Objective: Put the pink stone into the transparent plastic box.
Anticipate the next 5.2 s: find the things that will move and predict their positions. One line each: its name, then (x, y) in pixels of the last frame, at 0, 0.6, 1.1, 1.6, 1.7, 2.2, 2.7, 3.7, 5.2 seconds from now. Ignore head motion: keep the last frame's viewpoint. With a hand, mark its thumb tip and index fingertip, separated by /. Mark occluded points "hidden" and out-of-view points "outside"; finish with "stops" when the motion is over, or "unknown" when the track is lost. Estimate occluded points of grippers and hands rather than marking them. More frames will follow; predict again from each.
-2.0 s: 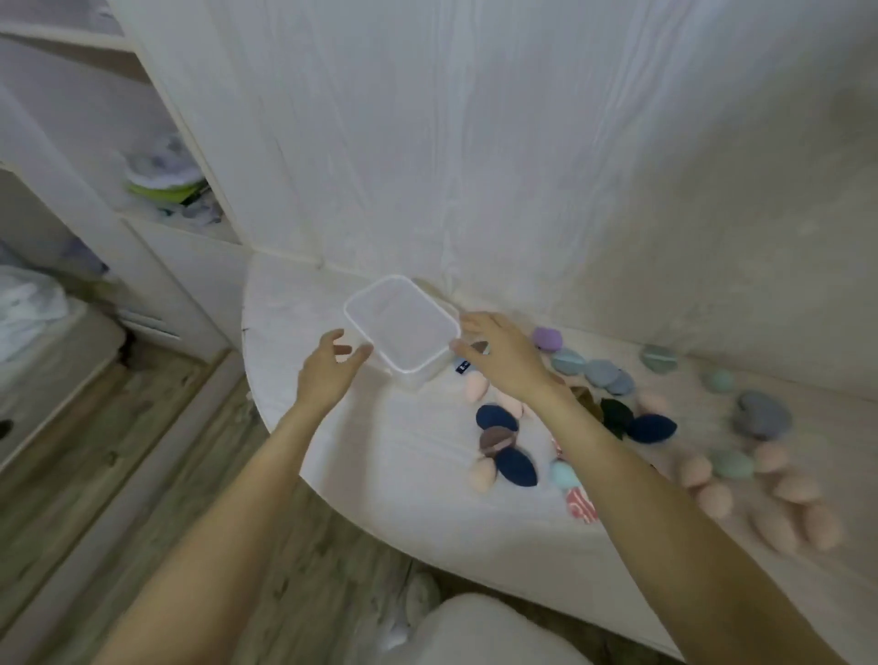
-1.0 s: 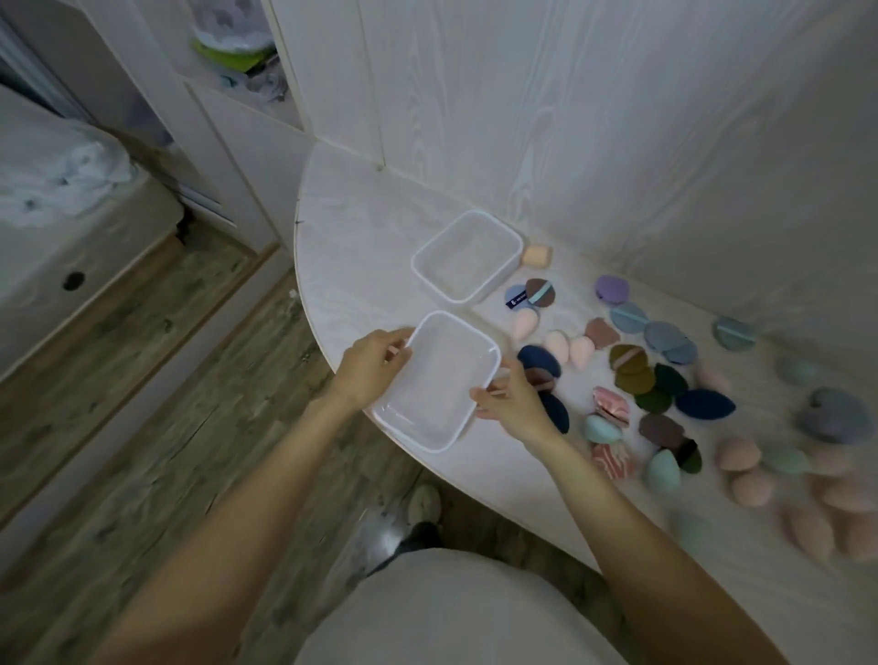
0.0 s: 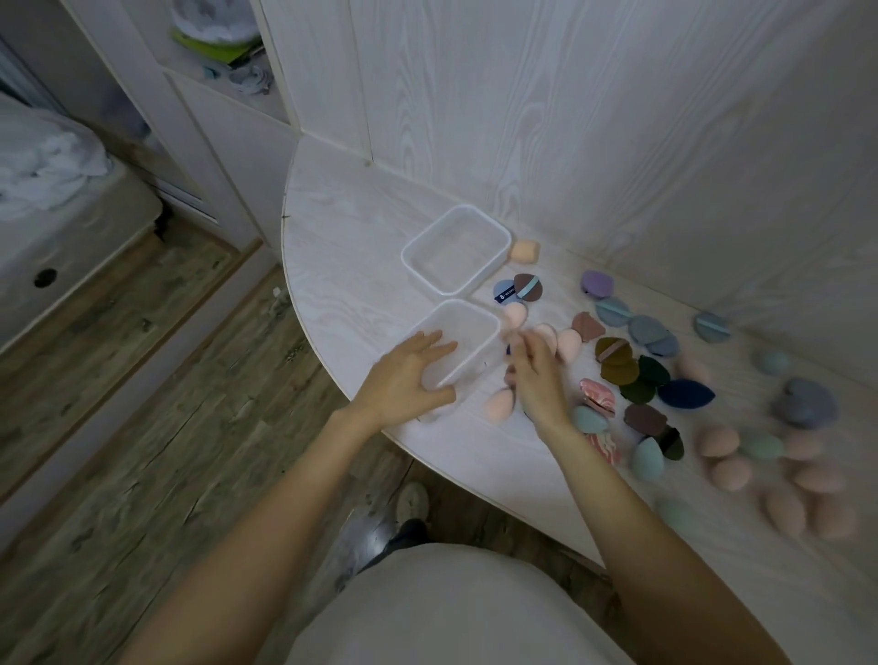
clear plastic box with white-rimmed lid: (446, 357) (434, 360) (455, 337) (448, 329) stops
pink egg-shaped sponge: (545, 337) (545, 337) (545, 337) (548, 331) (548, 330) (460, 322) hidden hidden hidden
pink egg-shaped sponge: (568, 346) (568, 346) (568, 346) (568, 346) (568, 346) (570, 341) (513, 349) (434, 359) hidden
pink egg-shaped sponge: (513, 317) (513, 317) (513, 317) (513, 317) (513, 317) (513, 317) (513, 317) (515, 318) (464, 356)
peach-pink egg-shaped sponge: (499, 404) (499, 404) (499, 404) (499, 404) (499, 404) (499, 404) (499, 404) (499, 404) (482, 395)
left hand: (455, 389)/(454, 338) (369, 260)/(368, 240) (466, 352)/(473, 314) (551, 340)/(552, 322) (550, 341)/(549, 324) (473, 324)/(465, 317) (440, 368)/(434, 373) (418, 384)/(420, 360) (431, 376)/(455, 353)
right hand: (508, 341)/(506, 344) (466, 400)/(485, 393) (500, 383)/(502, 377) (603, 378)/(602, 363) (597, 367)/(594, 343) (561, 353)/(567, 332) (512, 364)/(510, 339) (532, 324)/(506, 299) (498, 418)/(485, 387)

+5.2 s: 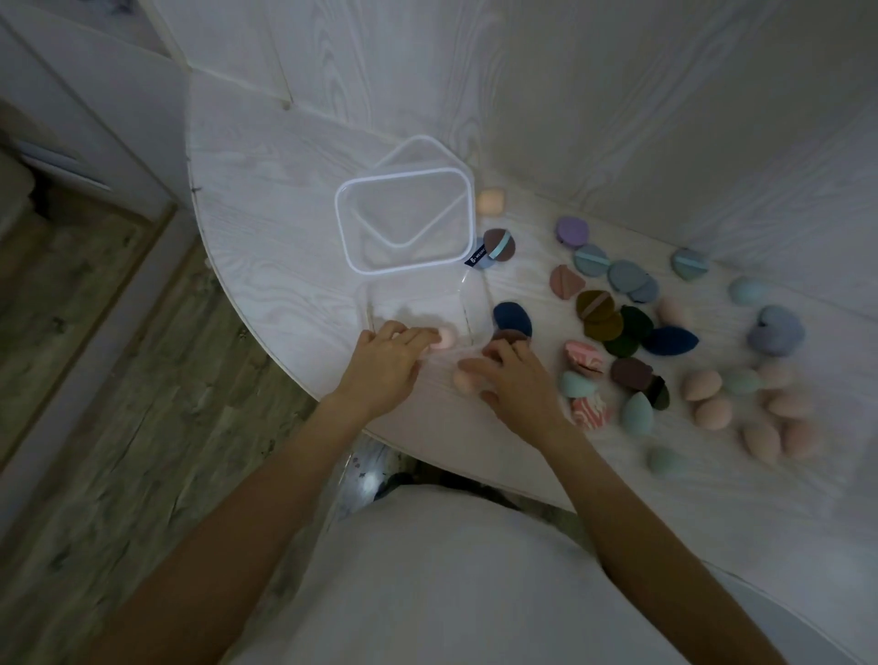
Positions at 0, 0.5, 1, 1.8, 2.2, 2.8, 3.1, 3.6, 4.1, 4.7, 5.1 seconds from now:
peach-pink egg-shaped sponge: (466, 377) (454, 311) (462, 333) (463, 336) (462, 334) stops
pink egg-shaped sponge: (671, 313) (671, 313) (671, 313) (671, 313) (671, 313) (671, 313) (671, 313) (668, 313) (653, 273) (394, 316) hidden
pink egg-shaped sponge: (701, 384) (701, 384) (701, 384) (701, 384) (701, 384) (701, 384) (701, 384) (693, 372) (679, 358) (496, 302) (413, 303)
left hand: (410, 368)/(432, 338) (411, 364)/(439, 333) (415, 372)/(435, 334) (430, 359)/(443, 339) (432, 359)/(436, 335) (547, 330)/(558, 316) (660, 322)/(665, 305) (655, 314)/(662, 296) (650, 291)/(646, 266) (376, 332)/(398, 312) (387, 340)/(383, 317)
right hand: (487, 399)/(469, 369) (476, 317)/(453, 293) (466, 329)/(471, 318) (467, 321)/(465, 322) (471, 314)/(471, 320) (607, 341)/(604, 335) (718, 406)/(727, 386) (679, 379)/(700, 354) (689, 361)/(698, 343) (503, 303)/(512, 290) (418, 309)/(413, 286)

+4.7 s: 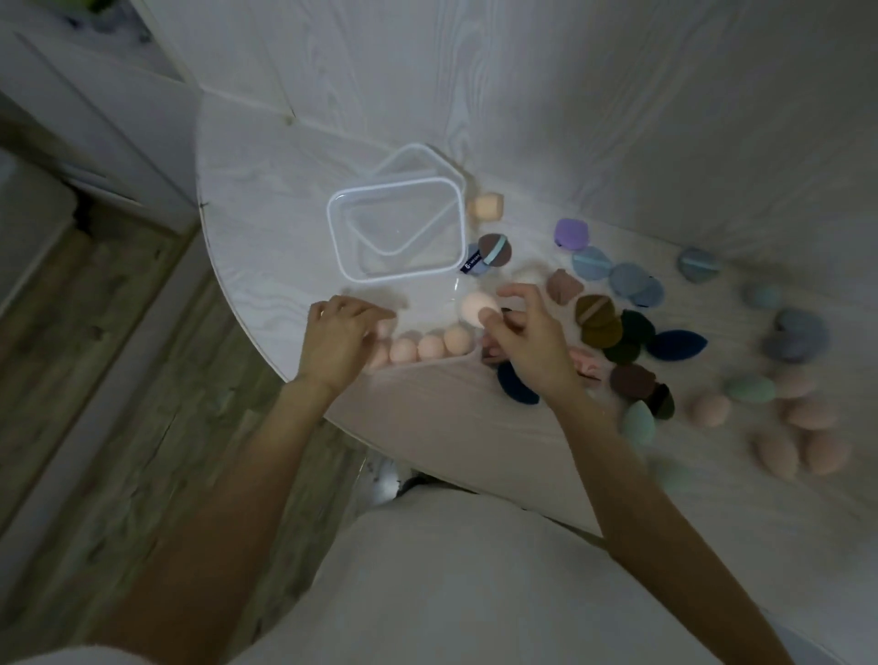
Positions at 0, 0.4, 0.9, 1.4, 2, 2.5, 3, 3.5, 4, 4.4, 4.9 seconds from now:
pink egg-shaped sponge: (383, 324) hidden hidden hidden hidden hidden hidden hidden (367, 314) stops
pink egg-shaped sponge: (479, 308) (402, 311) (401, 325) stops
orange-beige flat-cut sponge: (486, 207) (486, 207) (486, 207) (486, 207) (509, 221) (429, 314) stops
pink egg-shaped sponge: (711, 409) (711, 409) (711, 409) (711, 409) (711, 409) (711, 409) (711, 409) (711, 409) (713, 401) (714, 396) (624, 377)
pink egg-shaped sponge: (778, 455) (778, 455) (778, 455) (778, 455) (778, 455) (778, 455) (778, 455) (778, 455) (778, 455) (782, 455) (704, 421)
left hand: (365, 339)/(387, 320) (376, 347)/(373, 324) (412, 392)/(393, 312) (407, 372)/(400, 320) (418, 372)/(398, 319) (418, 373)/(397, 319) (423, 368)/(397, 302) (408, 341)/(395, 307) (650, 381)/(661, 359) (747, 416)/(731, 376) (647, 394)/(645, 363)
right hand: (484, 310)/(495, 297) (406, 316)/(402, 293) (412, 314)/(405, 293) (510, 225)/(502, 214) (501, 238)/(518, 213) (435, 311)/(434, 300) (439, 311)/(419, 289) (448, 303)/(432, 286) (718, 418)/(704, 405) (792, 467)/(821, 453) (713, 436)/(709, 404)

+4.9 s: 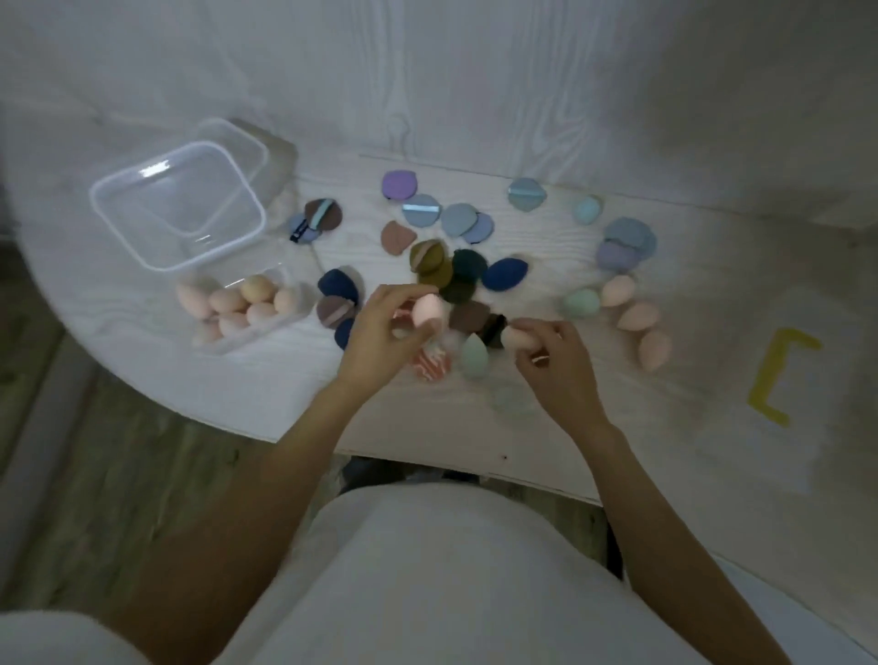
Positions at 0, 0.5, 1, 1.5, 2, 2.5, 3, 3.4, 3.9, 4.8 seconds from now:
pink egg-shaped sponge: (428, 311) (160, 265) (237, 261) (255, 261) (274, 278) (264, 269) stops
pink egg-shaped sponge: (519, 339) (252, 257) hidden hidden hidden (275, 284) stops
pink egg-shaped sponge: (653, 350) (653, 350) (653, 350) (653, 350) (653, 350) (653, 350) (653, 350) (643, 353) (510, 326) (216, 265)
left hand: (436, 322)/(432, 292) (167, 276)/(147, 255) (235, 275)/(231, 249) (250, 267)/(252, 255) (258, 271)/(273, 258) (244, 277)/(249, 256) (326, 292)/(342, 275) (535, 357)/(545, 327) (446, 316)/(451, 295) (225, 363)/(196, 301)
right hand: (519, 350)/(512, 320) (251, 271)/(247, 244) (286, 292)/(278, 290) (285, 292)/(278, 292) (278, 273)/(284, 269) (294, 294)/(284, 288) (377, 305)/(376, 292) (635, 366)/(648, 338) (504, 341)/(502, 320) (230, 274)/(221, 275)

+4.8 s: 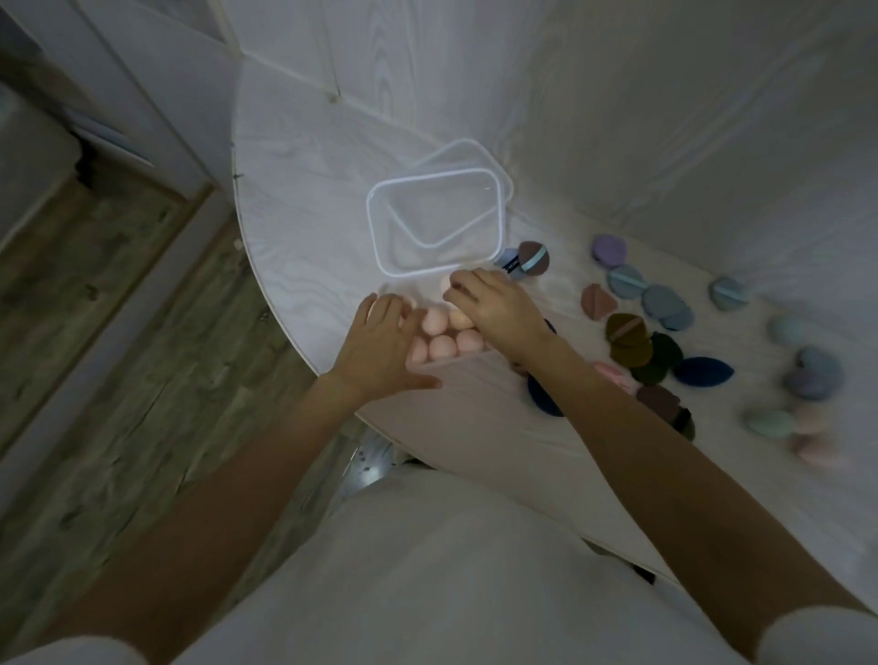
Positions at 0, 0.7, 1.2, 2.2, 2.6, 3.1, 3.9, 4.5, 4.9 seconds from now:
pink egg-shaped sponge: (450, 285) (446, 296) (447, 299) (479, 307) stops
pink egg-shaped sponge: (819, 451) (819, 451) (819, 451) (819, 451) (829, 481) (822, 505) (674, 426) (428, 287) (433, 302)
pink egg-shaped sponge: (811, 420) (811, 420) (811, 420) (811, 420) (813, 422) (817, 425) (595, 365) (397, 290) (402, 292)
left hand: (440, 386)/(417, 313) (442, 376)/(427, 328) (438, 372)/(427, 318) (752, 455)/(765, 431) (807, 443)/(828, 422) (794, 442)/(816, 408) (585, 374)/(606, 350) (402, 307)/(394, 278) (408, 305)/(402, 279)
right hand: (469, 301)/(458, 300) (486, 327)/(477, 327) (482, 333)/(475, 330) (832, 503)/(838, 470) (816, 497)/(835, 474) (814, 512)/(830, 499) (676, 439)/(682, 415) (448, 304)/(438, 290) (453, 313)/(448, 316)

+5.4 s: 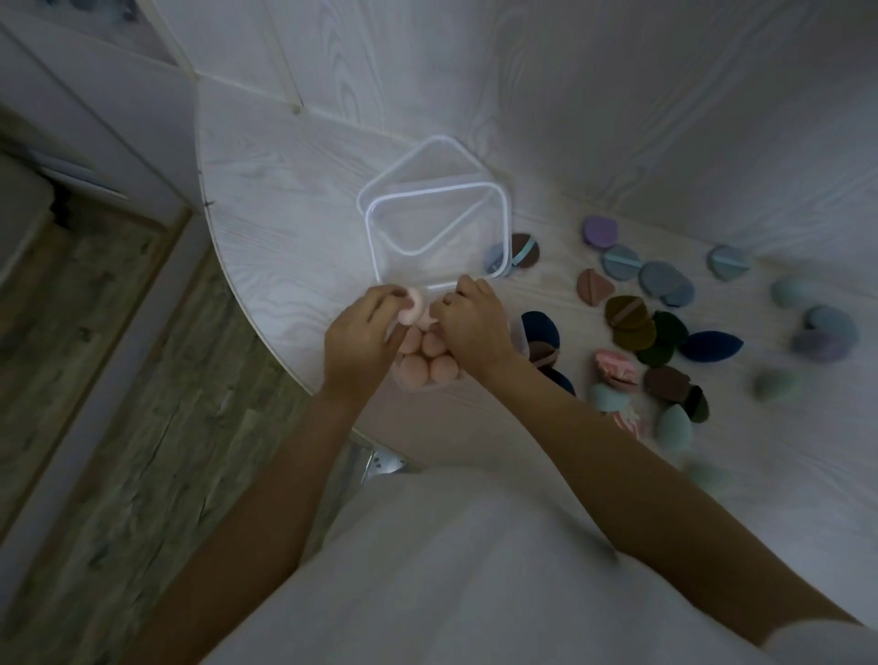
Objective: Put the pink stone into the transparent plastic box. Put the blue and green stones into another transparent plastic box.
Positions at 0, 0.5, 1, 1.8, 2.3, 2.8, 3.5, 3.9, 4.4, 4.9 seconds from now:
clear plastic box with white-rimmed lid: (446, 333) (446, 333) (450, 337) (457, 338) (459, 333) (461, 344) (396, 337) (375, 294) (378, 201) (387, 193)
clear plastic box with white-rimmed lid: (427, 196) (427, 196) (427, 196) (427, 196) (427, 196) (427, 196) (427, 196) (429, 172) (518, 221) (442, 321)
left hand: (403, 314)/(403, 303) (399, 333)/(401, 339) (403, 342)/(387, 296) (413, 347)/(395, 302) (401, 248)/(381, 216) (437, 374)/(383, 312) (403, 391)/(384, 319) (388, 345)/(364, 283) (404, 240)/(370, 206) (401, 333)/(376, 310)
right hand: (444, 350)/(449, 348) (447, 346)/(450, 347) (429, 340)/(432, 342) (454, 342)/(462, 352) (535, 236)/(551, 220) (484, 402)/(500, 335) (449, 251)/(460, 211) (461, 184)/(487, 164) (569, 245)/(570, 227) (494, 343)/(498, 339)

